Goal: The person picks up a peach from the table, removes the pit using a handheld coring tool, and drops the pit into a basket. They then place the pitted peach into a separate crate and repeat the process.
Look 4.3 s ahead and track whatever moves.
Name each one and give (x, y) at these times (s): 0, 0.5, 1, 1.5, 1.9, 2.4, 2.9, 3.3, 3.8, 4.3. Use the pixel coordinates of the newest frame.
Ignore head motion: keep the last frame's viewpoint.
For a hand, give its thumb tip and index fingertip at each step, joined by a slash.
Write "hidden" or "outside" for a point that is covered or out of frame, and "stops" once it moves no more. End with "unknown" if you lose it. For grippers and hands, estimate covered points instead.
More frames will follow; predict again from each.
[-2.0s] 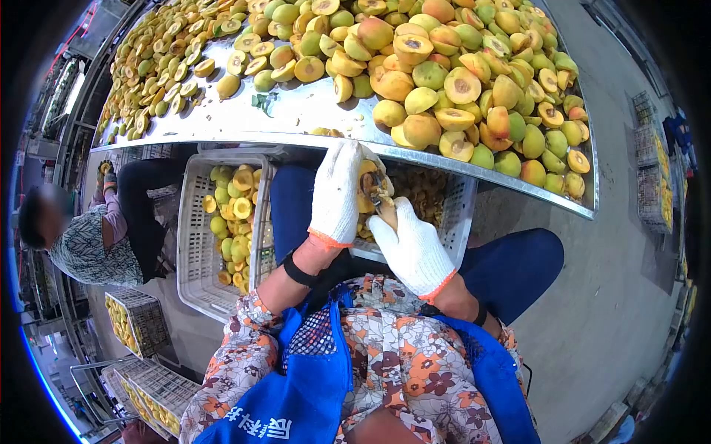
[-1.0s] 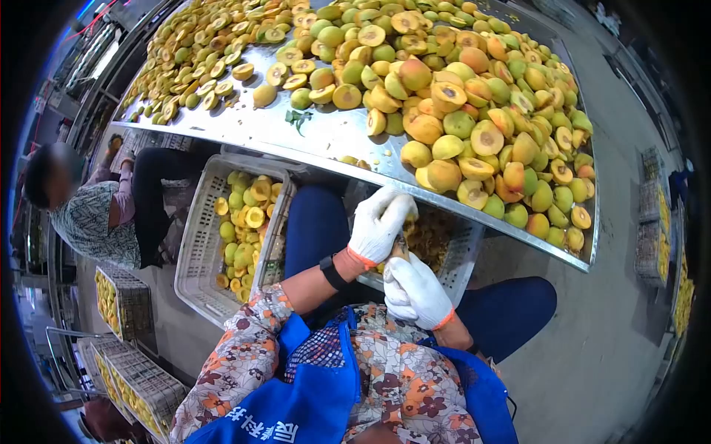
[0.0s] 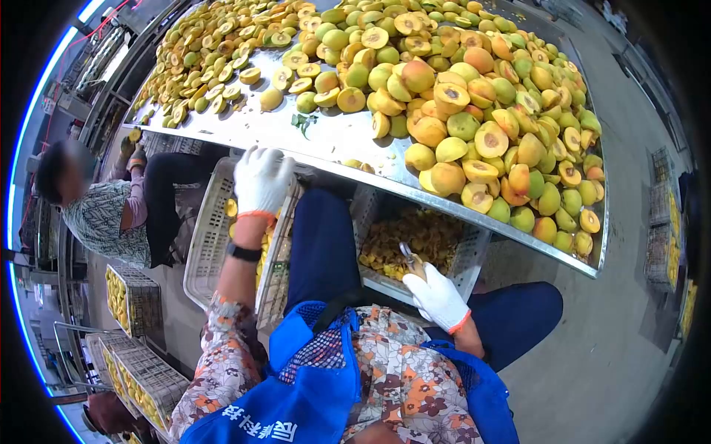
wooden-handled coring tool: (413, 262) (420, 256) (394, 237) (395, 241) (397, 247) (394, 242) (396, 251) (401, 249) (409, 247) (402, 263)
yellow peach half: (379, 124) (371, 122) (382, 208) (383, 221) (390, 232) (383, 227) (390, 238) (392, 219) (408, 223) (408, 242)
left hand: (292, 159)/(281, 155) (372, 136)/(366, 117) (371, 178)/(393, 161) (379, 193)/(399, 175) (393, 207)/(413, 192) (373, 199)/(392, 183) (390, 211)/(409, 205) (404, 225)/(415, 204) (394, 203)/(408, 201) (403, 211)/(416, 227)
right hand: (407, 277)/(414, 284) (413, 271)/(421, 272) (386, 250)/(402, 238) (383, 257)/(399, 247) (383, 261)/(397, 249) (383, 259)/(399, 250) (383, 262)/(395, 255) (391, 263)/(396, 248) (397, 262)/(415, 256) (398, 278)/(389, 284)

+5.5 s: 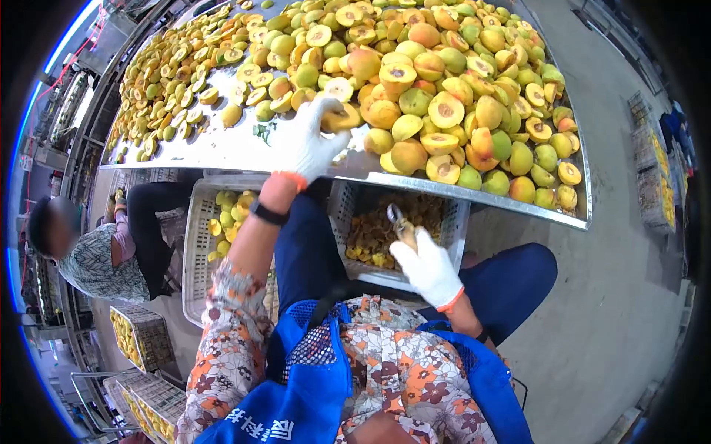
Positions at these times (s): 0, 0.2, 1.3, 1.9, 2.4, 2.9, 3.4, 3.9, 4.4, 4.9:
wooden-handled coring tool: (402, 228) (397, 215) (388, 237) (405, 201) (395, 197) (448, 229) (395, 242) (391, 234) (389, 240) (388, 243)
large yellow peach half: (340, 117) (360, 196) (373, 221) (370, 178) (359, 191) (414, 197) (376, 221) (372, 214) (376, 221) (375, 219)
left hand: (345, 134)/(338, 109) (356, 221)/(351, 163) (367, 208)/(374, 199) (385, 177)/(387, 168) (387, 179)/(380, 170) (413, 203)/(408, 190) (366, 197)/(386, 202) (349, 191)/(373, 191) (362, 202)/(378, 199) (374, 198)/(378, 205)
right hand: (394, 249)/(407, 242) (387, 235)/(401, 221) (380, 256)/(396, 243) (394, 236)/(388, 215) (388, 214)/(386, 211) (419, 253)/(423, 236) (385, 258)/(400, 246) (378, 252)/(394, 238) (380, 255)/(393, 243) (378, 260)/(389, 249)

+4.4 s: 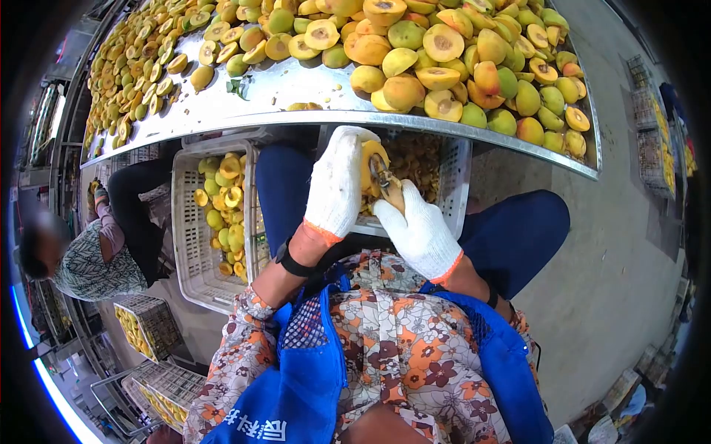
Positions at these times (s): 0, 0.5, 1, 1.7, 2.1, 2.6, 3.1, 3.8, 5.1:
wooden-handled coring tool: (389, 188) (387, 191) (390, 188) (393, 182) (383, 189) (372, 198) (399, 203) (405, 177) (385, 187)
large yellow peach half: (373, 165) (371, 163) (377, 169) (370, 151) (375, 164) (370, 171) hidden hidden hidden
golden peach half: (368, 79) (368, 79) (368, 79) (368, 79) (368, 79) (368, 79) (368, 79) (344, 72) (374, 157)
left hand: (354, 143)/(373, 140) (369, 139)/(374, 148) (360, 145)/(376, 148) (374, 143)/(380, 136) (372, 145)/(385, 150) (370, 161)/(389, 156) (220, 155)/(207, 150) (354, 84)/(341, 55) (359, 136)/(376, 142)
right hand: (380, 205)/(393, 190) (378, 211)/(389, 197) (380, 208)/(396, 191) (383, 204)/(380, 195) (379, 205)/(375, 207) (378, 210)/(375, 236) (398, 219)/(411, 214) (398, 204)/(409, 194) (372, 208)/(378, 197)

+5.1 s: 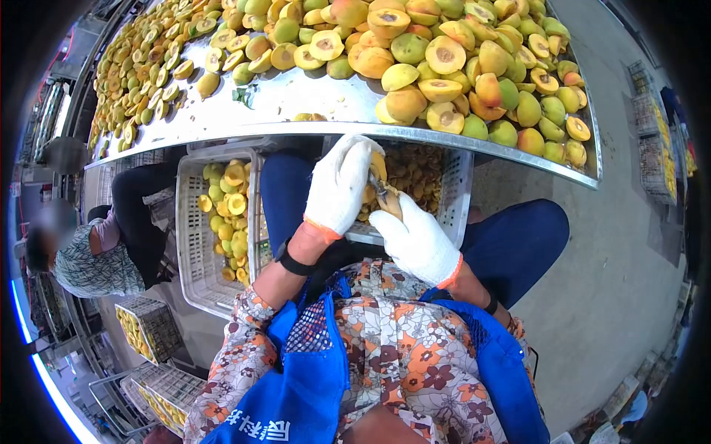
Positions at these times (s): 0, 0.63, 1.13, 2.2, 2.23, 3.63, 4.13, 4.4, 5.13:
wooden-handled coring tool: (387, 198) (396, 209) (380, 207) (382, 204) (383, 203) (377, 206) (374, 203) (366, 205) (396, 217)
golden peach half: (377, 169) (371, 176) (367, 181) (369, 175) (369, 173) (372, 180) (372, 178) (366, 176) hidden
left hand: (362, 148)/(378, 154) (370, 164)/(372, 161) (349, 161)/(368, 165) (352, 159)/(368, 157) (349, 158)/(366, 155) (363, 162)/(373, 169) (358, 164)/(374, 164) (347, 153)/(376, 161) (248, 161)/(235, 155)
right hand: (374, 218)/(380, 208) (390, 245)/(381, 226) (375, 229)/(375, 210) (375, 220)/(388, 209) (375, 219)/(389, 206) (374, 223)/(370, 227) (375, 223)/(374, 237) (374, 218)/(374, 239) (392, 234)/(398, 242)

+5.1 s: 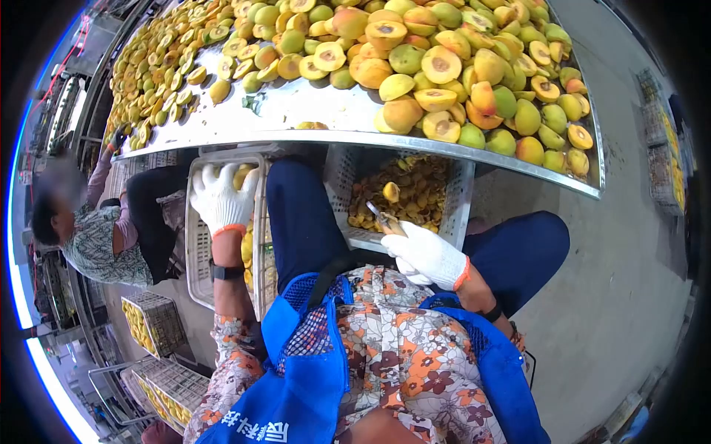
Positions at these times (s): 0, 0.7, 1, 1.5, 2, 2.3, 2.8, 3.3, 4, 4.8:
wooden-handled coring tool: (388, 223) (404, 203) (385, 182) (376, 189) (376, 201) (375, 200) (360, 199) (330, 206) (394, 216) (411, 217)
yellow-green peach half: (397, 87) (356, 88) (361, 153) (357, 164) (365, 165) (370, 167) (364, 174) (331, 181) (297, 155) hidden
left hand: (252, 166)/(241, 159) (370, 89)/(350, 77) (346, 129)/(359, 124) (330, 142)/(351, 137) (340, 144)/(363, 152) (348, 146)/(369, 154) (345, 153)/(367, 157) (304, 154)/(339, 167) (253, 137)/(292, 133) (389, 86)/(364, 57)
right hand: (383, 239)/(390, 247) (396, 226)/(400, 221) (373, 208)/(390, 187) (361, 208)/(382, 190) (364, 216)/(379, 197) (365, 217)/(360, 211) (366, 216)/(362, 236) (334, 223)/(334, 242) (393, 236)/(396, 240) (409, 237)/(417, 238)

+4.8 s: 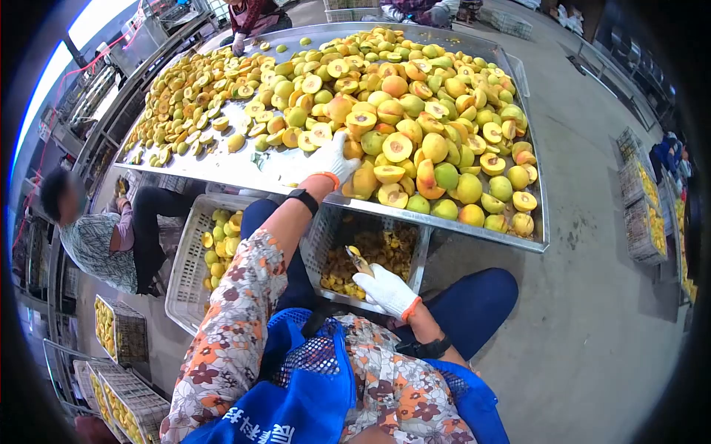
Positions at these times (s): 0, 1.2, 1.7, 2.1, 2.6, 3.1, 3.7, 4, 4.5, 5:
wooden-handled coring tool: (360, 263) (351, 171) (315, 174) (303, 202) (308, 222) (317, 229) (313, 233) (309, 237) (300, 246) (341, 259)
orange peach half: (351, 149) (326, 188) (287, 180) (285, 188) (300, 210) (310, 210) (318, 218) (319, 221) (294, 210) hidden
left hand: (358, 162)/(344, 138) (324, 200)/(324, 164) (267, 171)/(295, 162) (271, 180)/(292, 166) (282, 187)/(306, 196) (293, 196)/(307, 199) (305, 199)/(322, 211) (304, 197)/(328, 214) (276, 186)/(298, 195) (273, 188)/(265, 174)
right hand: (356, 277)/(365, 281) (330, 182)/(340, 181) (307, 188)/(323, 177) (295, 217)/(307, 212) (309, 248)/(304, 234) (306, 247)/(313, 241) (316, 242)/(310, 258) (319, 243)/(305, 259) (310, 254)/(305, 272) (345, 282)/(343, 275)

